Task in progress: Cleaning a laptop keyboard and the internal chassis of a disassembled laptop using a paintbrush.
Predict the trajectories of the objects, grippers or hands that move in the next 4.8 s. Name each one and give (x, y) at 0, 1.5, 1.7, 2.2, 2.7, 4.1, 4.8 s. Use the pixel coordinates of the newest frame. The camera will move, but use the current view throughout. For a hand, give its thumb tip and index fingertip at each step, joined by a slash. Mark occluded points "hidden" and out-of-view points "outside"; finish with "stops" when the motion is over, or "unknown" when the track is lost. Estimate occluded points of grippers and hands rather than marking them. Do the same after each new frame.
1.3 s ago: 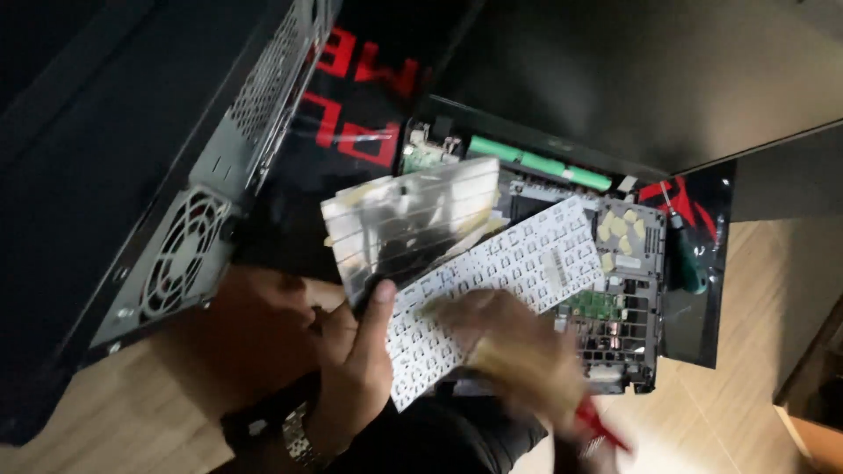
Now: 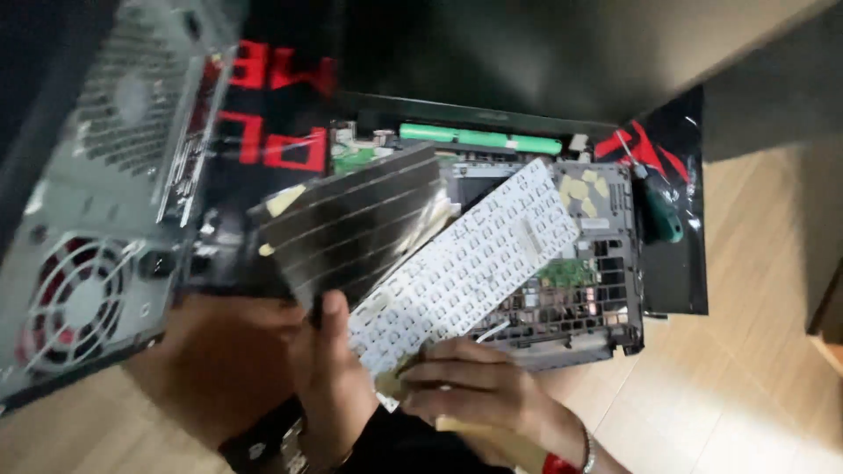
black laptop keyboard with white backing: (454, 276) (471, 259) (479, 255) (496, 263) (535, 252) (545, 263) (587, 303)
wooden paintbrush with red tip: (481, 435) (563, 248) (551, 314) (685, 283) (703, 365) (643, 426) (660, 386)
left hand: (332, 292)/(324, 260) (400, 311)/(409, 288) (407, 348)/(403, 284) (394, 359)/(408, 290) (442, 332)/(504, 287) (523, 394)/(473, 315) (416, 381)/(439, 326)
right hand: (423, 427)/(408, 404) (507, 252)/(499, 239) (508, 257)/(501, 253) (606, 242)/(620, 221) (643, 311)/(663, 297) (628, 425)/(588, 388) (620, 412)/(596, 383)

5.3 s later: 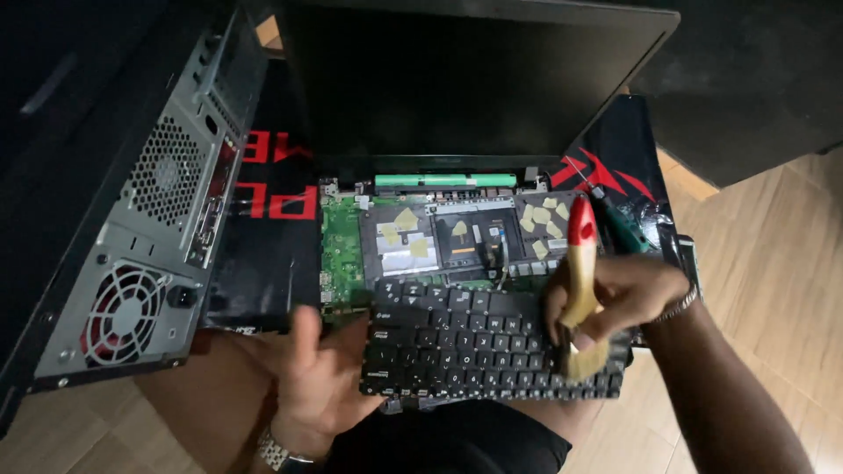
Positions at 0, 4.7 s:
black laptop keyboard with white backing: (490, 342) (429, 283)
wooden paintbrush with red tip: (581, 290) (499, 347)
left hand: (318, 312)/(405, 313) (370, 321)/(370, 276)
right hand: (579, 345)/(553, 340) (482, 312)/(454, 310)

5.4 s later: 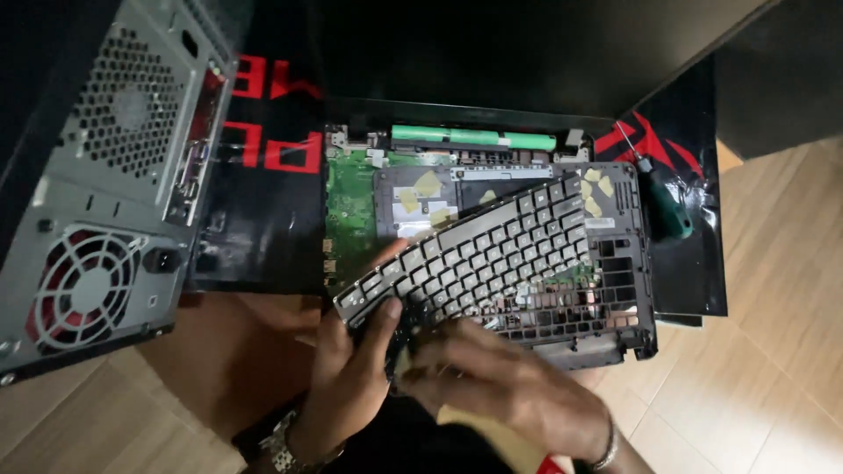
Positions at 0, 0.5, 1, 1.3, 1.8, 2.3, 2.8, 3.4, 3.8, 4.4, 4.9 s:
black laptop keyboard with white backing: (464, 266) (464, 270) (466, 268) (459, 266) (459, 268) (440, 275) (437, 274) (445, 274) (451, 270) (455, 261) (450, 254)
wooden paintbrush with red tip: (487, 428) (530, 353) (548, 258) (540, 224) (526, 210) (502, 230) (501, 213) (516, 250) (550, 258) (590, 239) (609, 239)
left hand: (393, 313)/(393, 274) (387, 326)/(395, 288) (394, 290)/(390, 236) (389, 278)/(388, 226) (440, 285)/(397, 225) (447, 319)/(408, 226) (450, 321)/(406, 220) (450, 315)/(426, 250) (449, 314)/(429, 245) (433, 319)/(481, 261) (499, 306)/(485, 258)
right hand: (447, 411)/(415, 378) (500, 312)/(483, 282) (486, 287)/(490, 274) (489, 263)/(487, 263) (489, 242)/(493, 239) (454, 273)/(447, 264) (440, 258)/(440, 266) (474, 275)/(465, 263) (513, 278)/(521, 281) (536, 264)/(534, 259) (549, 272)/(541, 268)

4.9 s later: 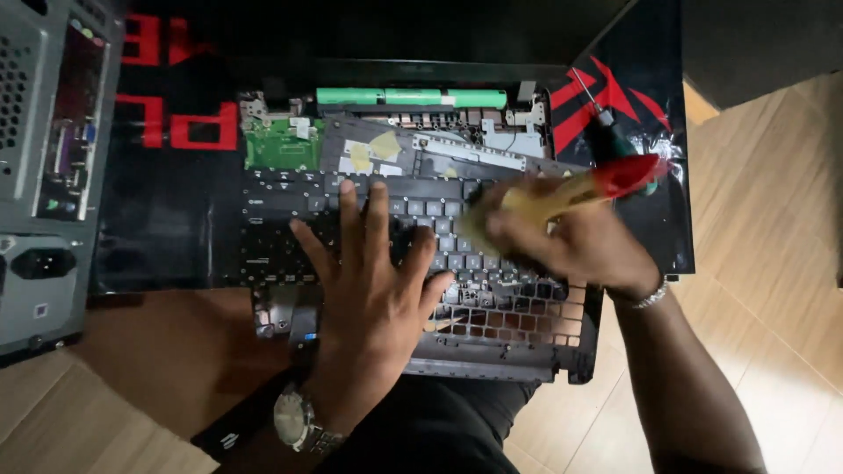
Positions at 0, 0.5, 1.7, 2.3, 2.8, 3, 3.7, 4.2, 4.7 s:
wooden paintbrush with red tip: (556, 201) (587, 194) (603, 196) (580, 157) (539, 193) (567, 189) (619, 213) (562, 188) (535, 198)
left hand: (452, 282)/(429, 232) (456, 281)/(434, 218) (455, 293)/(427, 231) (459, 290)/(428, 210) (460, 290)/(423, 220) (462, 286)/(421, 216) (456, 292)/(429, 219) (453, 290)/(427, 234) (437, 294)/(426, 241)
right hand: (495, 242)/(487, 239) (522, 228)/(515, 202) (546, 219)/(553, 223) (508, 198)/(504, 176) (479, 224)/(473, 226) (501, 219)/(501, 199) (552, 250)/(538, 222) (489, 225)/(486, 204) (468, 230)/(456, 214)

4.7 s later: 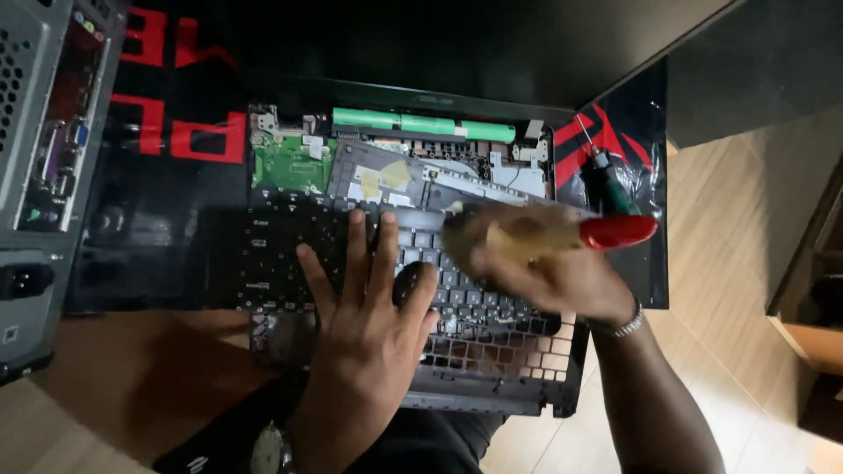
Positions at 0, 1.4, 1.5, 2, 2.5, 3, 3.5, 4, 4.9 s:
black laptop keyboard with white backing: (399, 262) (398, 264) (398, 266) (398, 265) (398, 270) (394, 274) (394, 274) (393, 287) (385, 284)
wooden paintbrush with red tip: (547, 240) (483, 266) (507, 227) (496, 229) (476, 220) (454, 224) (464, 213) (420, 279) (393, 242)
left hand: (436, 323)/(432, 270) (413, 330)/(392, 235) (412, 329)/(390, 227) (417, 326)/(376, 225) (392, 325)/(366, 244) (390, 320)/(348, 232) (391, 319)/(351, 237) (349, 327)/(244, 240) (349, 324)/(240, 242)
right hand: (478, 265)/(467, 247) (427, 296)/(415, 272) (442, 239)/(437, 210) (430, 256)/(427, 240) (412, 253)/(409, 245) (381, 269)/(385, 283) (401, 251)/(409, 262) (373, 294)/(367, 288) (334, 263)/(325, 257)

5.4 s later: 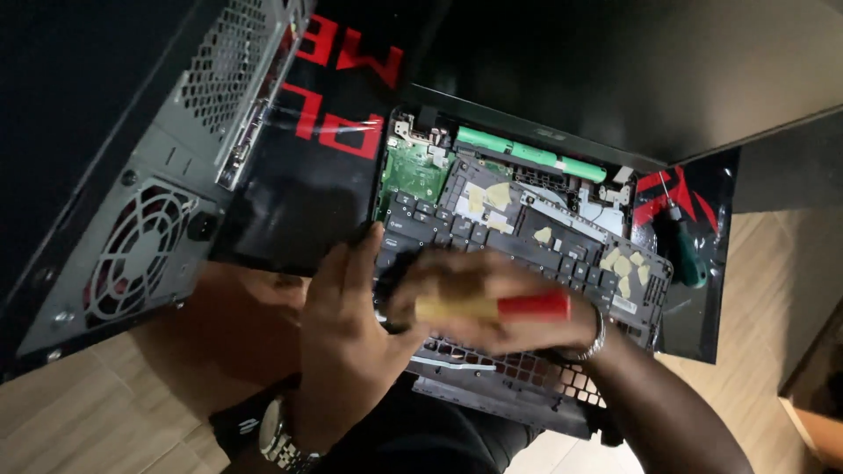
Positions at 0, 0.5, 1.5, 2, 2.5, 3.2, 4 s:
wooden paintbrush with red tip: (468, 309) (456, 318) (502, 272) (527, 272) (556, 288) (628, 306) (678, 355)
right hand: (428, 311)/(398, 280) (448, 297)/(399, 272) (452, 258)/(411, 256) (494, 252)/(477, 241) (512, 259)/(523, 253) (593, 286)/(553, 283) (614, 360)/(601, 333)

